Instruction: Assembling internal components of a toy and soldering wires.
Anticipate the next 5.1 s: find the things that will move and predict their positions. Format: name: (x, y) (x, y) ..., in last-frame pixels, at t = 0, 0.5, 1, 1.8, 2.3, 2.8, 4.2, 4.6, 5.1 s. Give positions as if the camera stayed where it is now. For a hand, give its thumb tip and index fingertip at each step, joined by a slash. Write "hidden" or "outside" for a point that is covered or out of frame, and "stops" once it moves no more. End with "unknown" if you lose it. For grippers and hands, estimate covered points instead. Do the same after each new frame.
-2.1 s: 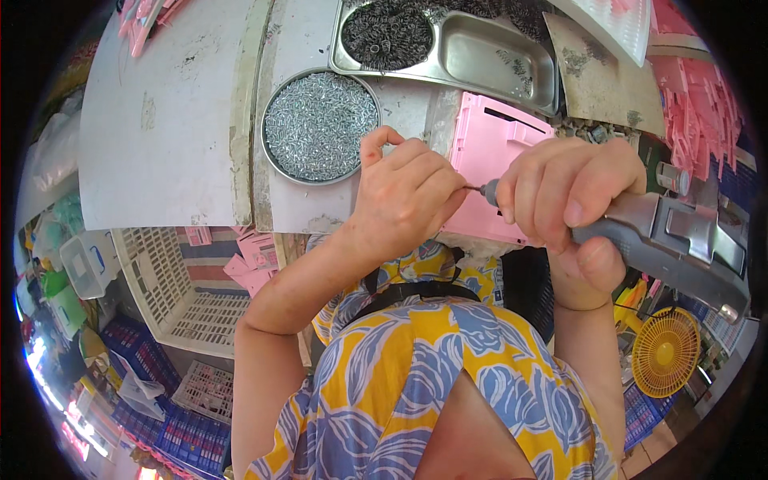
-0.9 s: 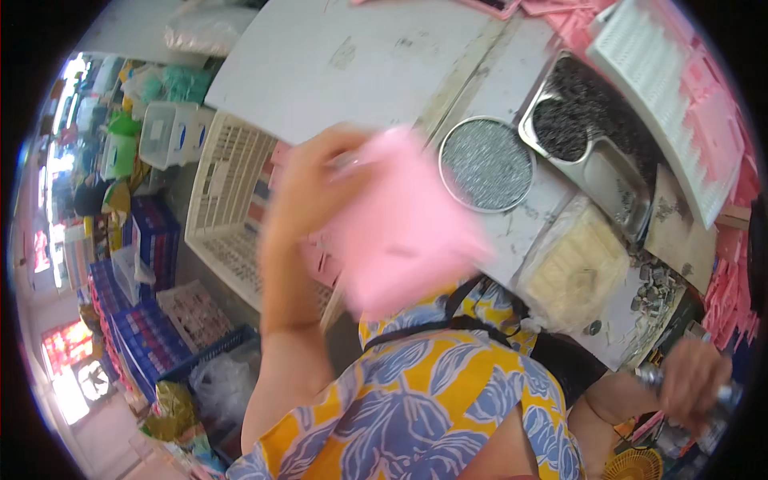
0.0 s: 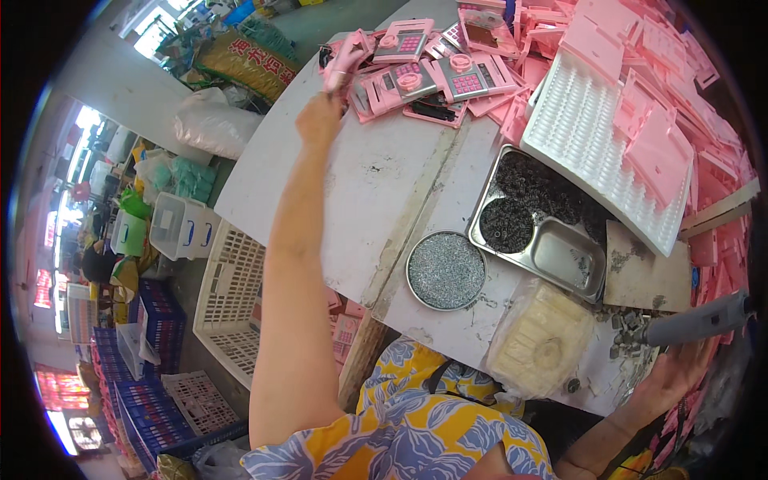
pink toy panel with circuit board and wires: (348, 60) (522, 269) (548, 351) (539, 336) stops
left hand: (332, 100)/(321, 102) (462, 282)/(476, 272) (456, 433)/(484, 427) (481, 379)/(503, 377) (519, 393)/(529, 388) (526, 390)/(532, 385) (509, 393)/(536, 388) (512, 400)/(541, 388) (503, 399)/(519, 395)
right hand: (673, 352)/(707, 325) (492, 372)/(510, 299) (600, 326)/(588, 327) (566, 375)/(575, 365) (589, 384)/(580, 383) (533, 404)/(545, 395) (541, 398)/(545, 385) (544, 438)/(555, 437) (519, 409)/(533, 379)

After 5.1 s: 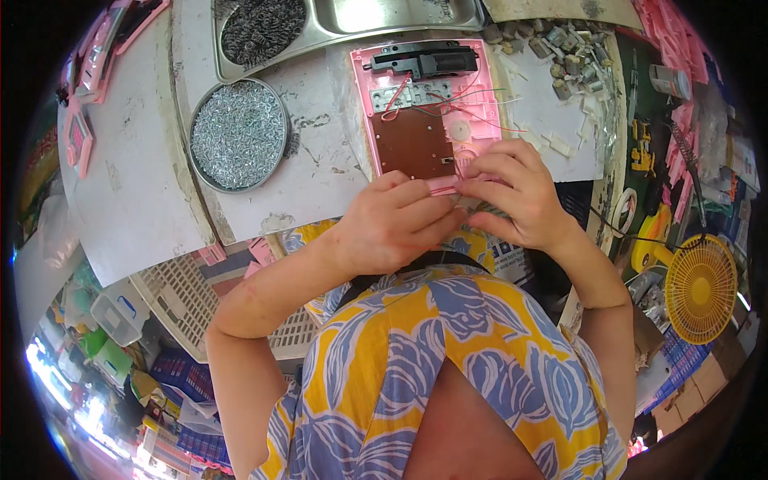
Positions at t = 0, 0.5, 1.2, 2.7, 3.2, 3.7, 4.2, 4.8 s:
left hand: (436, 229)/(451, 215) (382, 225)/(377, 225) (398, 210)/(398, 198) unknown
right hand: (468, 229)/(457, 181) (401, 207)/(396, 192) unknown

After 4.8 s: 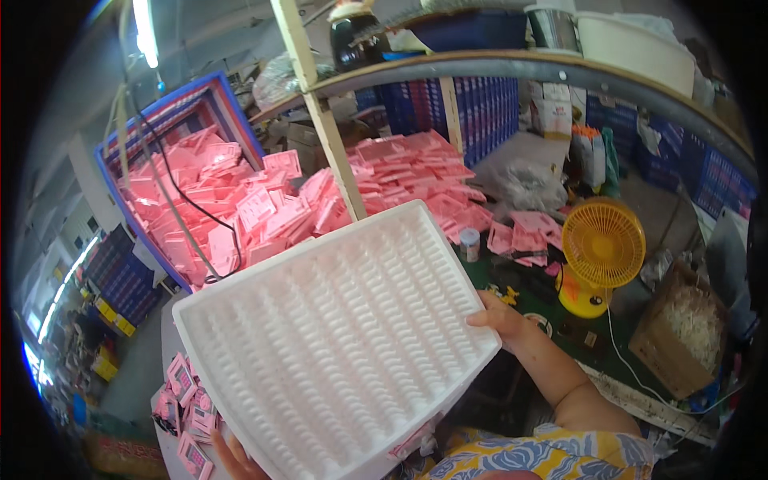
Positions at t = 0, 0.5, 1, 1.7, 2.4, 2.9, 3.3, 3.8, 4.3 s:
empty white foam tray: (338, 342) (297, 371) hidden hidden hidden hidden hidden hidden hidden
left hand: outside/(214, 424) outside/(228, 460) unknown
right hand: (467, 320)/(445, 300) (429, 320)/(397, 288) (330, 384)/(295, 360) outside (389, 426)/(364, 421) (429, 346)/(421, 340) (413, 338)/(411, 338) (349, 305)/(346, 295) (307, 288)/(309, 277)

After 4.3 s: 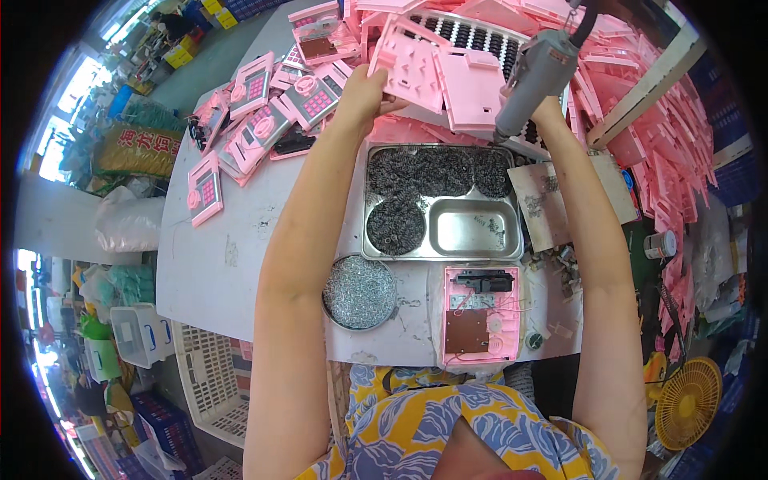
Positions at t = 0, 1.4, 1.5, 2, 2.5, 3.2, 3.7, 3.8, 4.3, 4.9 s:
pink plastic back cover: (408, 66) (298, 171) stops
pink plastic back cover: (472, 90) (320, 173) stops
left hand: (392, 72)/(395, 71) (349, 84)/(314, 71) (382, 61)/(368, 69) (384, 64)/(386, 76) (380, 74)/(372, 83) (299, 154)/(299, 142) (361, 310)/(364, 294) (383, 316)/(387, 301) (441, 346)/(451, 332) (465, 353)/(470, 349)
right hand: (503, 88)/(511, 79) (547, 77)/(546, 84) (544, 75)/(541, 80) (552, 73)/(544, 66) (530, 66)/(534, 55) (543, 126)/(543, 121) (534, 124)/(536, 121) (532, 123)/(533, 119) (563, 128)/(564, 118) (502, 354)/(502, 347)

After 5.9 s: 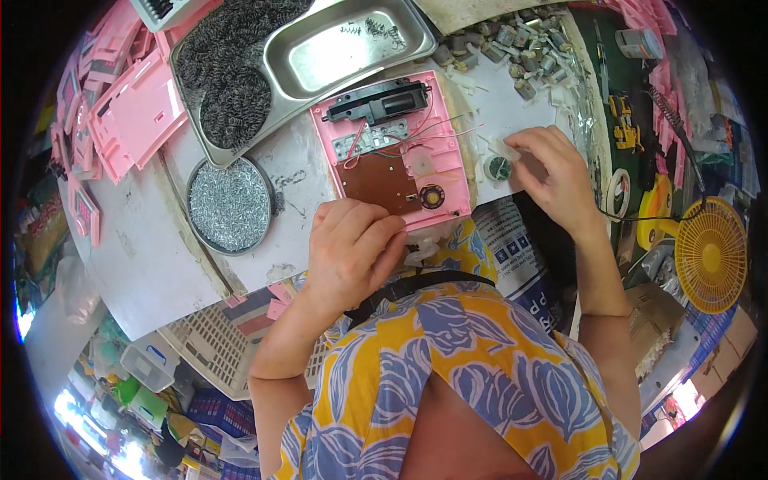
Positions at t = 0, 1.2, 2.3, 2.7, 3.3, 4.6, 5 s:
white plastic latch: (498, 146) (458, 185) (416, 202) (522, 171) (533, 141) (431, 164) (437, 166)
small metal spring: hidden (393, 161) (378, 210) (434, 177) (502, 139) hidden hidden
left hand: (397, 234)/(398, 225) (373, 159)/(391, 127) (365, 215)/(356, 181) (427, 213)/(413, 178) (436, 192)/(442, 180) (403, 217)/(412, 197) (407, 218)/(416, 201)
right hand: (519, 163)/(515, 147) (477, 199)/(475, 167) (443, 209)/(427, 187) (525, 189)/(501, 155) (536, 162)/(525, 128) (461, 178)/(453, 152) (464, 175)/(459, 159)

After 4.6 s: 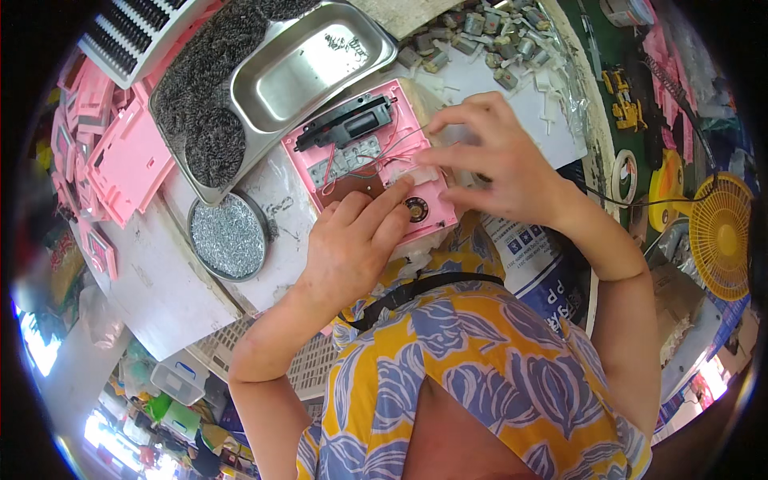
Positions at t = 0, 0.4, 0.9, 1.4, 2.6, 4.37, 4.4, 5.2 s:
grey plastic bolt with stem: hidden hidden hidden hidden hidden (480, 133) (476, 129) (560, 133)
left hand: (395, 229)/(402, 209) (400, 230)/(406, 213) (398, 232)/(407, 213) (400, 233)/(407, 213) (355, 232)/(345, 215) (451, 149)/(445, 148) (451, 147)/(446, 147) outside
right hand: (449, 184)/(434, 160) (451, 181)/(442, 166) (473, 126)/(470, 115) (449, 186)/(435, 170) (535, 106)/(547, 101) (483, 150)/(474, 94) (480, 157)/(471, 99) (548, 158)/(549, 103)

